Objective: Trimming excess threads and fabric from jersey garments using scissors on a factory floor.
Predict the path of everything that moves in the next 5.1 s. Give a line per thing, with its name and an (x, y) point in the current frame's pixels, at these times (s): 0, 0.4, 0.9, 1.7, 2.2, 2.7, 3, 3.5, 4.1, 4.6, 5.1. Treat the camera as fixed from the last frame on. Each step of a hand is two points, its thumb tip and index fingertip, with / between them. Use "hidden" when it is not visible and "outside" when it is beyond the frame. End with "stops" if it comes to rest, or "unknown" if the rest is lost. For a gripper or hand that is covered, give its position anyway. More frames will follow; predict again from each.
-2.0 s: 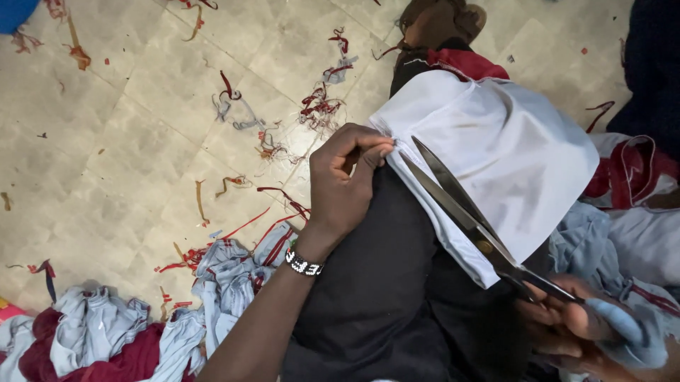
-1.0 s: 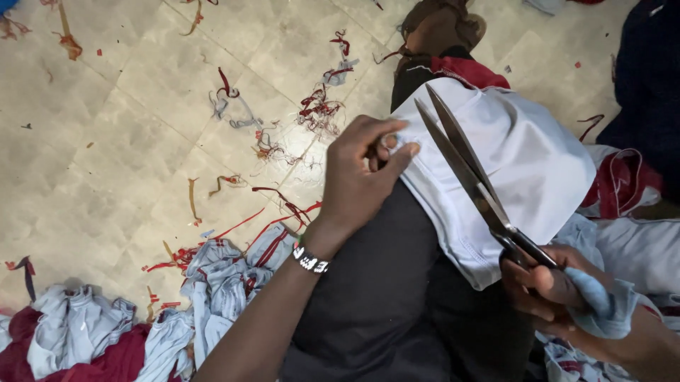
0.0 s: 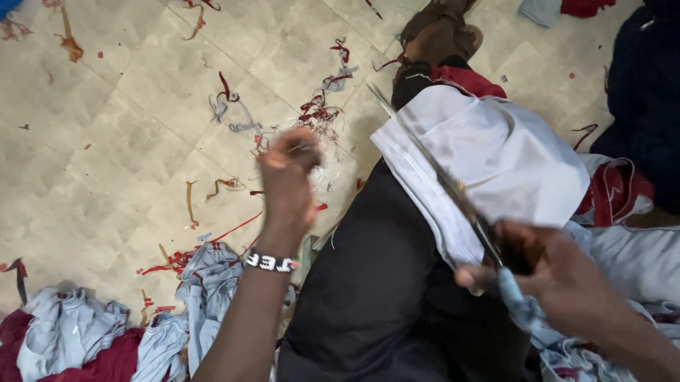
large tailor scissors with blue-wrapped handle: (459, 196) (432, 89) outside (566, 200) (498, 40) outside outside (509, 196) (530, 243) (497, 286) (491, 289)
white jersey with maroon sleeves: (489, 159) (505, 156) (550, 154) (514, 156) (536, 144) (509, 145) (520, 149) (509, 151) (510, 168) (498, 172) (494, 171)
left hand: (316, 149)/(303, 134) (420, 149)/(410, 147) (431, 113)/(432, 106) (385, 95)/(386, 78) (443, 132)/(438, 126) (424, 129)/(432, 104) (409, 108)/(424, 84) (405, 176)/(426, 147) (423, 200)/(426, 201) (420, 225)/(426, 165) (413, 203)/(420, 195)
right hand: (462, 277)/(492, 277) (445, 170)/(469, 163) outside (515, 280)/(535, 268) (466, 147)/(504, 123) (597, 144)/(640, 137) (602, 256)/(642, 244) (498, 281)/(509, 270) (540, 334)/(562, 327) (576, 349)/(560, 355) (592, 364)/(558, 363)

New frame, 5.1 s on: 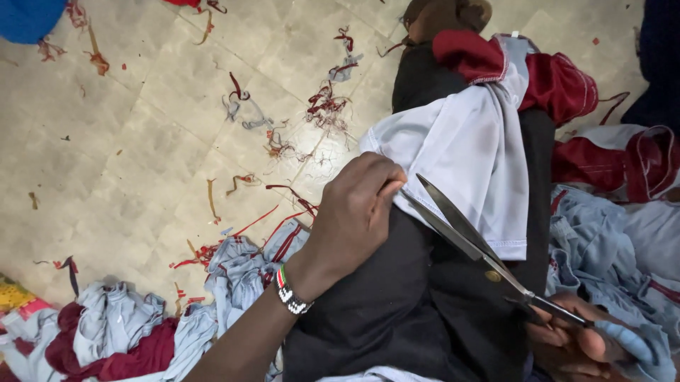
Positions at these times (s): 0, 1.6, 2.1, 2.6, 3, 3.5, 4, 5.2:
large tailor scissors with blue-wrapped handle: (494, 268) hidden hidden outside (548, 184) (530, 143) (519, 164) (522, 157)
white jersey with maroon sleeves: (473, 149) (678, 120) (651, 203) (543, 85) (466, 117) (470, 117) (488, 128) (489, 131)
left hand: (396, 187)/(402, 179) (511, 78)/(526, 49) (567, 138)/(602, 116) (429, 51)/(431, 55) (378, 154)/(390, 133) (425, 163)/(433, 151) (444, 156)/(448, 150) (433, 168)/(434, 164)

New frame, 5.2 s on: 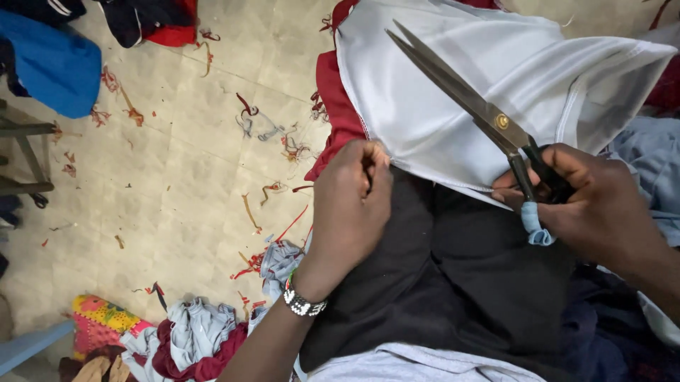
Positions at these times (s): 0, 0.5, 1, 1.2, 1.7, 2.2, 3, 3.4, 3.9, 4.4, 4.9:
large tailor scissors with blue-wrapped handle: (500, 123) (500, 128) (546, 200) (526, 241) (483, 232) (477, 137) (571, 136) (401, 146) (388, 142) (380, 142) (380, 145)
white jersey with maroon sleeves: (462, 101) (459, 102) (465, 107) (464, 111) (463, 116) (457, 92) (457, 81) (450, 101) (435, 100) (424, 104) (434, 102)
left hand: (384, 169)/(383, 165) (390, 169)/(393, 155) (373, 174)/(373, 163) (373, 176)/(371, 165) (381, 183)/(378, 170) (301, 193)/(277, 166) (359, 149)/(330, 118) (327, 109)/(325, 95) (274, 144)/(259, 121) (319, 136)/(325, 131) (325, 127)/(328, 122)
right hand: (510, 207)/(518, 196) (506, 211)/(516, 198) (637, 244)/(610, 262) (634, 293)/(616, 298) (614, 281)/(572, 287) (503, 212)/(536, 177) (529, 227)/(559, 215) (422, 231)/(427, 221) (424, 177)/(410, 209) (418, 186)/(414, 211) (414, 187)/(414, 211)

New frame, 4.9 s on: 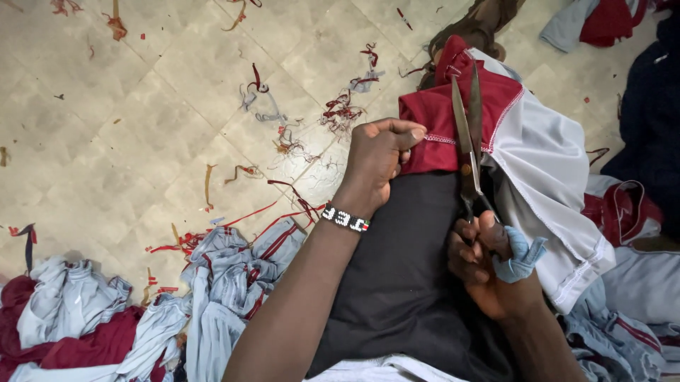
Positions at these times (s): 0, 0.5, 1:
large tailor scissors with blue-wrapped handle: (469, 170) (463, 186) (471, 222)
right hand: (489, 216)/(475, 237) (495, 239)/(490, 264) (529, 283)/(505, 281)

